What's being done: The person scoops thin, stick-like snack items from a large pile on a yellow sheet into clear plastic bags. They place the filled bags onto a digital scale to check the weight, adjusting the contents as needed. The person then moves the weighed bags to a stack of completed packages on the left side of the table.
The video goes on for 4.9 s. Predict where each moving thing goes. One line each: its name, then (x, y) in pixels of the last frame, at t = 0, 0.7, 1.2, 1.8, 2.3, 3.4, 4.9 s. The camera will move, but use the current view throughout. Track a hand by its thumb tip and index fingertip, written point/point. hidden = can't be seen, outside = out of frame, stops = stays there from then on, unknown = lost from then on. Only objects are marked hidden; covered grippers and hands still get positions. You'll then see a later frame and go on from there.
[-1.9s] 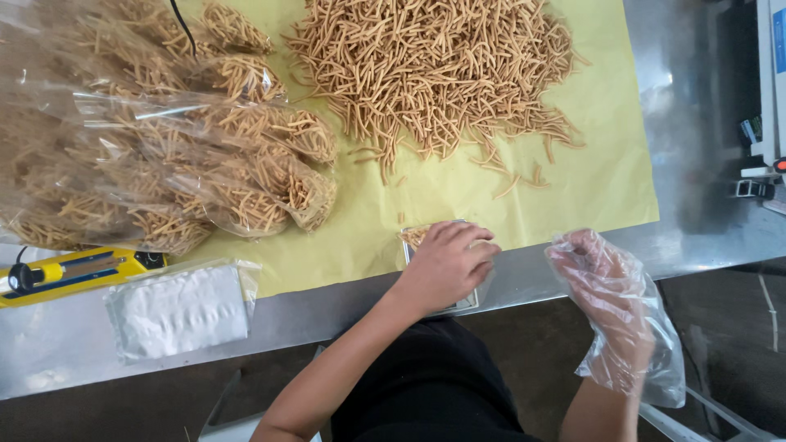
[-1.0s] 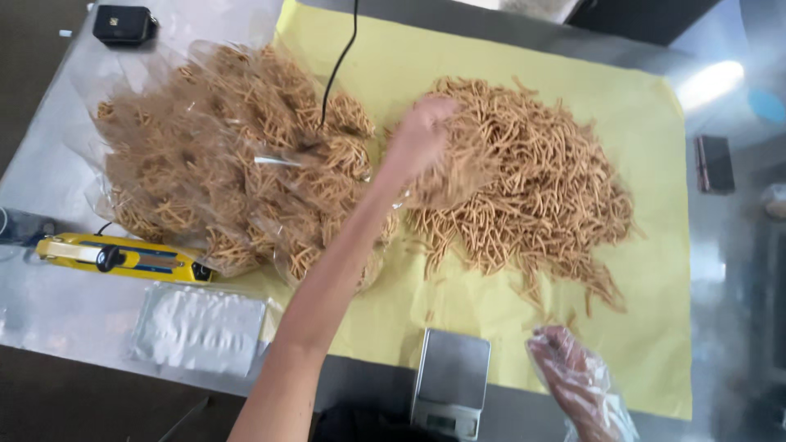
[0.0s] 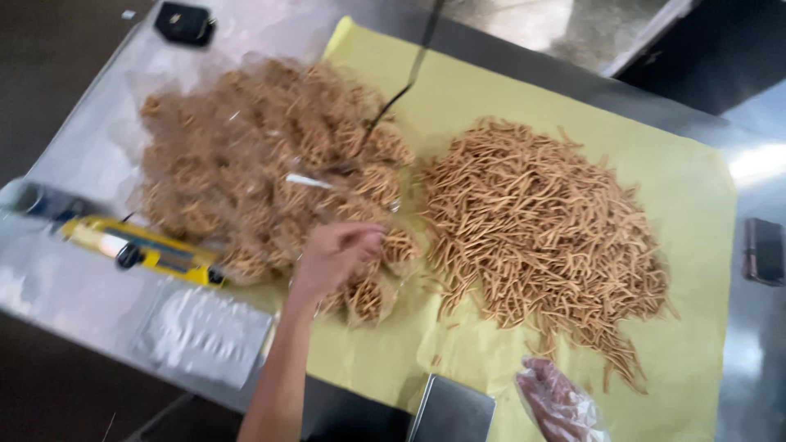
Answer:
clear plastic snack bag: hidden (219, 317) (234, 289) (493, 308) (512, 262) (521, 267) (555, 286)
left hand: (355, 243)/(359, 230) (240, 343)/(242, 338) (202, 260)/(191, 259) (506, 294)/(504, 292) (524, 304)/(543, 268) (516, 285)/(515, 234) (537, 312)/(541, 256)
right hand: (524, 383)/(528, 367) (518, 406)/(524, 389) (566, 366)/(556, 359) (655, 353)/(637, 344) (613, 286)/(594, 269) (591, 352)/(561, 340) (708, 273)/(689, 265)

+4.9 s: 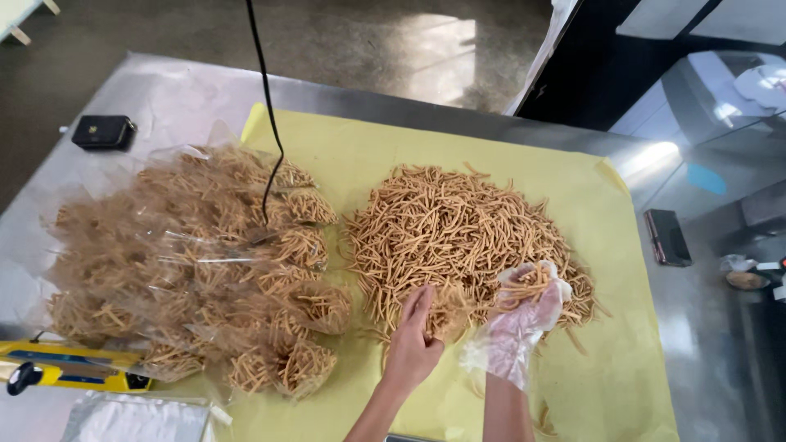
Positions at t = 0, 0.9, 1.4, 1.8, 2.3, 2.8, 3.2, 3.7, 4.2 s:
clear plastic snack bag: (445, 313) (414, 319) (405, 353) (413, 364) outside outside outside outside outside
left hand: (433, 342)/(428, 288) (397, 315)/(413, 298) (398, 361)/(407, 320) (413, 368)/(421, 331) outside/(425, 410) outside outside outside outside
right hand: (548, 274)/(535, 270) (494, 381)/(485, 357) outside outside outside outside outside outside outside

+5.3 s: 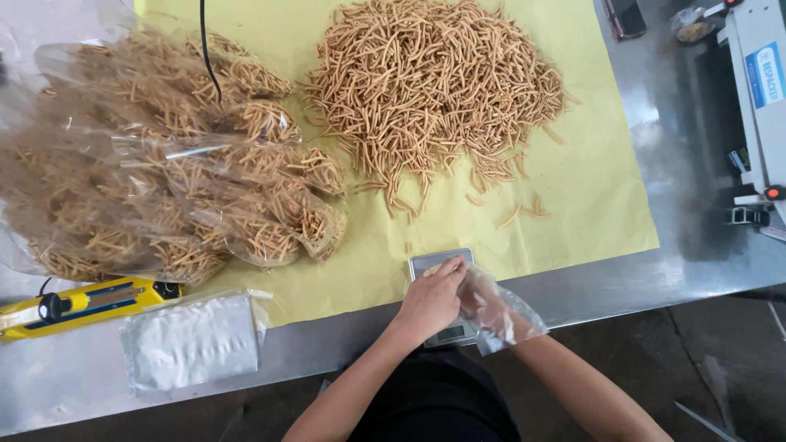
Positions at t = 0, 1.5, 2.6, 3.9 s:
left hand: (450, 295)/(462, 265) (436, 279)/(435, 253) (446, 299)/(463, 272) (466, 275)/(474, 253)
right hand: (449, 294)/(444, 278) (472, 277)/(470, 273) (444, 304)/(442, 286) (560, 243)/(562, 242)

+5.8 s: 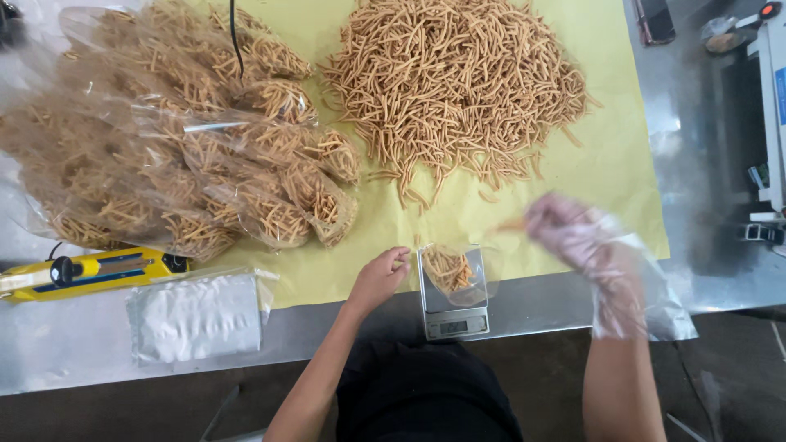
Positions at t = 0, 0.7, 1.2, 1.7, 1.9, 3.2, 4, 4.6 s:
clear plastic snack bag: (452, 271) (452, 271) (466, 263) (353, 8) outside outside stops
pile of loose snack sticks: (454, 83) (454, 83) (454, 83) (454, 83) (454, 83) (447, 70) (449, 69) (463, 69)
left hand: (407, 267)/(407, 250) (453, 247)/(456, 232) (460, 244)/(475, 232) outside outside (257, 75)/(254, 45) (283, 147)/(282, 127) (409, 212)/(409, 197)
right hand: (544, 205)/(533, 195) (592, 261)/(602, 246) (579, 252)/(584, 247) (520, 214)/(519, 205) (491, 185)/(491, 181) (427, 163)/(420, 151) (446, 195)/(441, 188) (448, 206)/(433, 195)

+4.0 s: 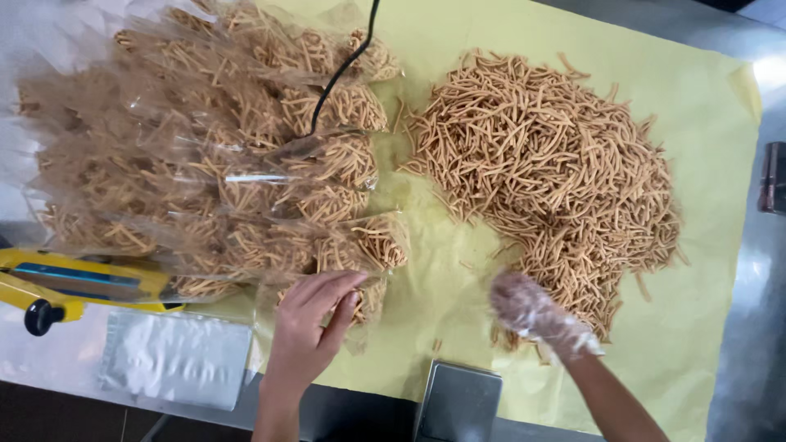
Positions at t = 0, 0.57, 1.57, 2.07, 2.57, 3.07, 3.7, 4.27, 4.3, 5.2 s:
pile of loose snack sticks: (550, 178) (567, 186) (577, 185) (587, 174) (580, 196) (577, 178) (576, 188) (569, 182) (567, 182) (562, 193)
left hand: (354, 295)/(360, 274) (457, 333)/(462, 314) (427, 327)/(432, 314) (439, 321)/(443, 310) (426, 300)/(429, 289) (422, 319)/(424, 307) (419, 324)/(422, 310) (414, 317)/(417, 305) (414, 315)/(416, 303) (417, 309)/(415, 305)
right hand: (500, 311)/(496, 297) (499, 326)/(486, 306) (465, 241)/(452, 226) (606, 221)/(591, 187) (488, 71)/(502, 55) (438, 145)/(448, 136) (540, 253)/(522, 250) (632, 101)/(621, 74) (614, 78)/(611, 52) (462, 108)/(452, 82)

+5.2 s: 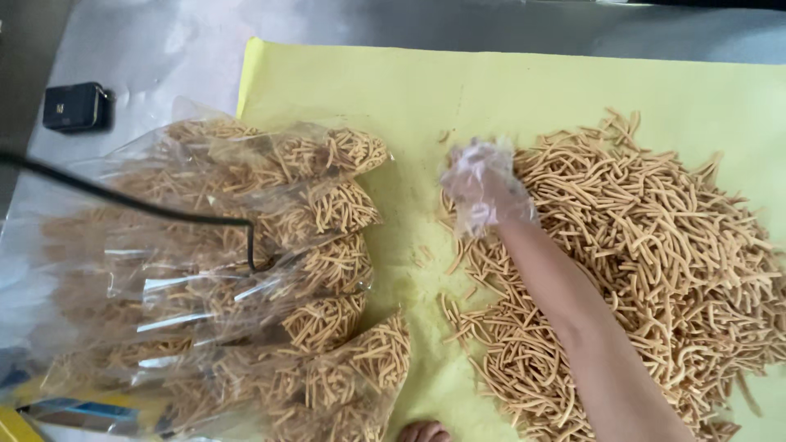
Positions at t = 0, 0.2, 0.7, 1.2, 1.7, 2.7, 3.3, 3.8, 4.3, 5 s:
pile of loose snack sticks: (612, 282) (638, 293) (635, 313) (611, 288) (612, 267) (604, 319) stops
left hand: (449, 424)/(446, 420) outside/(444, 432) outside/(449, 435) (453, 435)/(453, 421) (446, 439)/(446, 423) outside outside outside outside outside
right hand: (465, 190)/(449, 162) (492, 256)/(469, 231) (626, 314)/(598, 316) (485, 140)/(468, 98) (413, 249)/(394, 226) outside/(595, 436) (559, 415)/(540, 381) outside outside outside

